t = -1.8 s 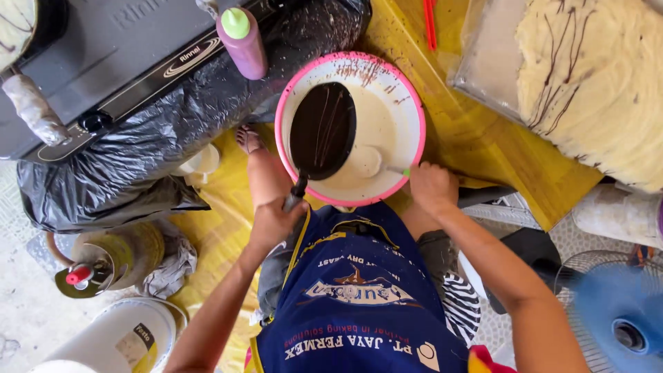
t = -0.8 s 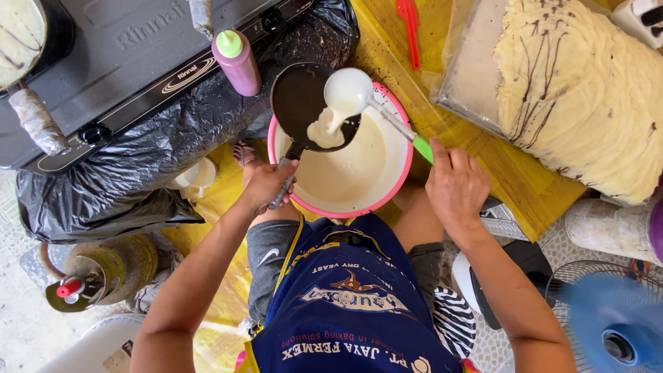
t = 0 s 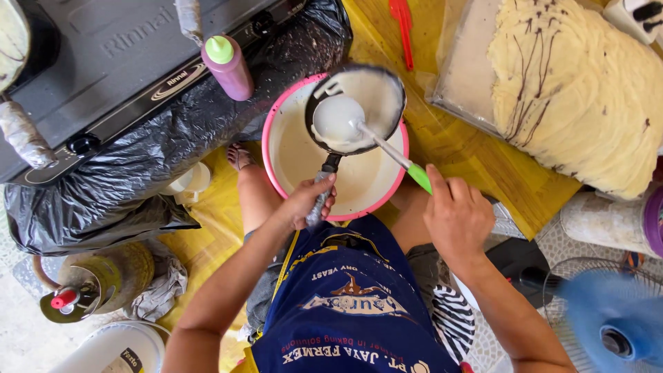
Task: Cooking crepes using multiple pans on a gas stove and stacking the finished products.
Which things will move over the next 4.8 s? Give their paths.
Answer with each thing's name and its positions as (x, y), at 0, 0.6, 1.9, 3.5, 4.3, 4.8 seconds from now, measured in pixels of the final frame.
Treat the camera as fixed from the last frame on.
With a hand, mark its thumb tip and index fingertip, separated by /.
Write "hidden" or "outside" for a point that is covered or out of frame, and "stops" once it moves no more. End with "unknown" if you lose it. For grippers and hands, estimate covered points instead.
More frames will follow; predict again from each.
black frying pan with wrapped handle: (356, 110) (370, 145) (324, 128) (262, 22) (14, 27) (5, 26)
black frying pan with wrapped handle: (10, 44) (10, 44) (10, 44) outside (431, 111) (542, 89)
ladle with green handle: (379, 143) (416, 133) (376, 185) hidden (382, 196) (382, 196)
left hand: (331, 175)/(332, 193) (336, 211)/(324, 217) (285, 204)/(264, 201) (235, 161)/(239, 161) (12, 100)/(46, 102) unknown
right hand: (443, 185)/(429, 166) (446, 187)/(453, 166) (400, 212)/(400, 194) outside (461, 204)/(432, 188) (531, 168)/(561, 146)

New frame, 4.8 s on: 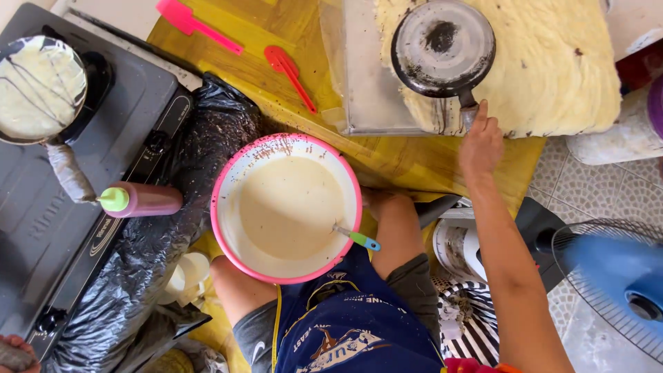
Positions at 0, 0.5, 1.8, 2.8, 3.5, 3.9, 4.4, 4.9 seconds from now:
black frying pan with wrapped handle: (443, 48) (407, 12) (256, 222) (65, 313) (202, 241) (231, 210) (237, 197) (236, 198)
ladle with green handle: (352, 235) (352, 235) (352, 235) (352, 235) (330, 223) (323, 192) (272, 209) (251, 206)
squeeze bottle with green cap: (143, 200) (143, 200) (336, 220) (166, 164) (127, 185) stops
right hand: (474, 131)/(489, 99) (405, 112)/(398, 103) (303, 248)/(307, 206) (152, 191)/(151, 142) (354, 215)/(361, 217) (378, 187)/(372, 178) (357, 210)/(333, 194) (349, 207)/(322, 194)

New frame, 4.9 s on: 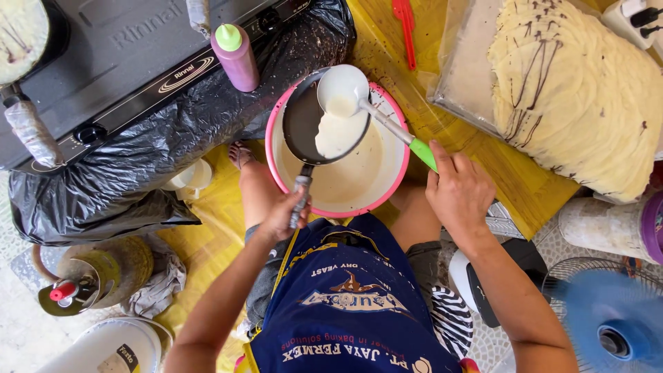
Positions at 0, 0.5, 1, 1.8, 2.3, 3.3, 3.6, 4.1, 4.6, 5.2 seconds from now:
black frying pan with wrapped handle: (325, 117) (368, 130) (375, 149) (344, 130) (335, 150) (328, 91) outside outside outside outside
black frying pan with wrapped handle: (198, 15) (198, 15) (198, 15) (198, 15) (198, 15) outside outside (470, 83) (550, 98) (508, 32)
ladle with green handle: (381, 118) (388, 144) (415, 142) (390, 174) (371, 186) (398, 186) stops
left hand: (302, 185)/(308, 201) (338, 172)/(333, 193) (337, 204)/(324, 217) (293, 186)/(271, 185) (292, 186)/(274, 183) (298, 145)/(294, 165) outside/(210, 9) outside (216, 93)/(214, 104) (396, 173)/(383, 141)
right hand: (437, 168)/(430, 143) (432, 192)/(432, 168) (439, 194)/(445, 173) (418, 205)/(415, 187) (394, 203)/(391, 200) outside outside (487, 171)/(467, 156) (527, 183)/(559, 160) (465, 134)/(452, 152)

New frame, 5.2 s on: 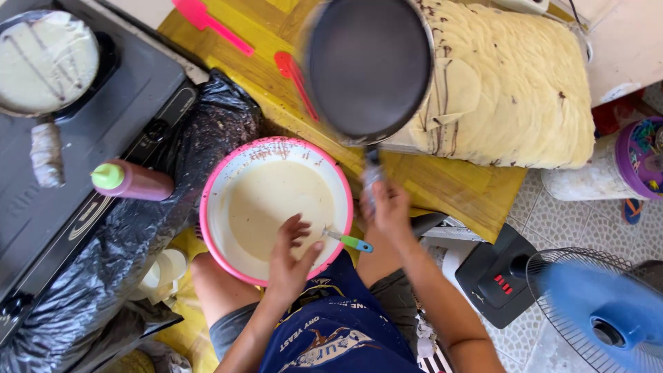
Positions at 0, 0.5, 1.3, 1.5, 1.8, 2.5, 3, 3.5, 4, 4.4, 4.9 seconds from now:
black frying pan with wrapped handle: (368, 68) (102, 216) (80, 228) outside outside (297, 229) (267, 220) outside (232, 238) (253, 210) (256, 199)
ladle with green handle: (346, 239) (346, 239) (346, 239) (346, 239) (346, 239) (346, 239) (346, 239) (346, 239) (331, 234) (336, 209) (289, 215)
squeeze bottle with green cap: (133, 180) (133, 180) (133, 180) (133, 180) (125, 176) (315, 217) (316, 220) (89, 222) (104, 230) stops
left hand: (320, 245)/(298, 217) (242, 300)/(220, 281) (216, 320)/(208, 305) (170, 362)/(157, 353) outside (296, 305)/(296, 320) (272, 300)/(277, 314) outside (248, 327)/(247, 343) (243, 288)/(228, 301) (244, 260)/(247, 278)
right hand: (373, 178)/(371, 195) (404, 138)/(406, 133) (452, 134)/(446, 126) (380, 132)/(379, 115) (126, 211)/(130, 149) (328, 241)/(326, 206) (301, 232)/(314, 191) (111, 242)/(108, 193) (352, 224)/(361, 227) (378, 203)/(376, 199) (359, 222)/(343, 206)

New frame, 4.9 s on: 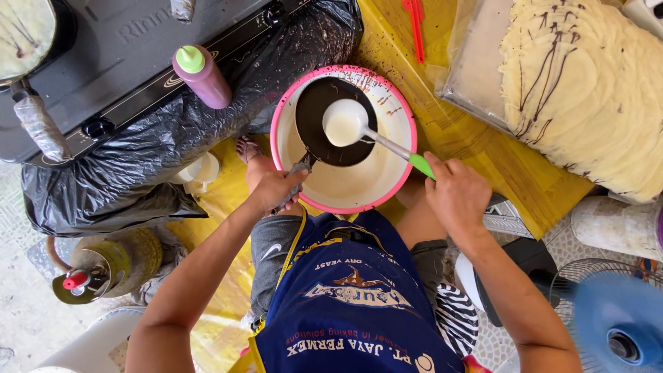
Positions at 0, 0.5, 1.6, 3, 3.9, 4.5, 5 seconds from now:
black frying pan with wrapped handle: (21, 36) (21, 36) (21, 36) (21, 36) outside (368, 32) (620, 132)
black frying pan with wrapped handle: (336, 121) (325, 115) (391, 133) (338, 139) (250, 65) outside outside
ladle with green handle: (381, 141) (389, 104) (426, 132) (386, 190) (402, 196) (416, 201) (416, 201)
left hand: (303, 172)/(297, 190) (298, 181)/(305, 200) (337, 200)/(326, 212) (296, 190)/(281, 198) (281, 175)/(286, 190) (65, 104)/(95, 118) (110, 177)/(144, 188)
right hand: (433, 179)/(428, 157) (442, 153)/(434, 134) (455, 184)/(462, 163) (402, 210)/(404, 198) outside (415, 155)/(384, 136) (526, 216)/(545, 208)

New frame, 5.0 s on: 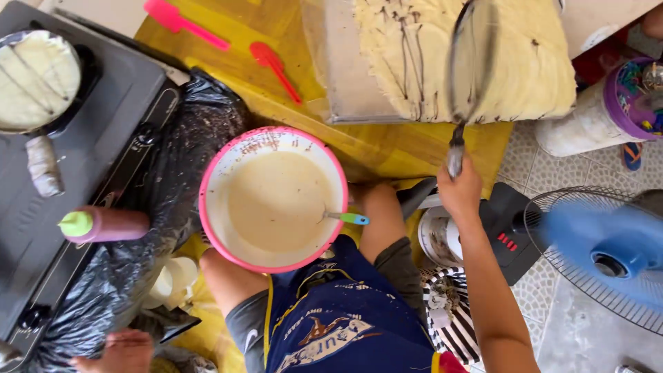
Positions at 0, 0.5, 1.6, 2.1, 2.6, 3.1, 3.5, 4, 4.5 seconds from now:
black frying pan with wrapped handle: (471, 60) (437, 47) outside (263, 210) (301, 200) (112, 248) (12, 372) (245, 199) (244, 187)
ladle with green handle: (344, 217) (344, 217) (344, 217) (344, 217) (344, 217) (344, 217) (344, 217) (321, 199) (311, 192)
squeeze bottle with green cap: (106, 224) (106, 224) (97, 240) (315, 207) (343, 195) (202, 168) (115, 204) stops
left hand: (66, 354)/(104, 343) (124, 322)/(156, 315) outside (276, 295)/(278, 305) (303, 278)/(303, 287) (212, 327)/(211, 329) outside (255, 276)/(251, 293) (243, 260)/(234, 275)
right hand: (444, 173)/(454, 158) (468, 129)/(479, 99) (105, 269)/(96, 218) (300, 228)/(298, 184) (334, 214)/(343, 183) (210, 191)/(202, 147) (169, 220)/(168, 176) (358, 189)/(361, 186) (376, 184)/(367, 169)

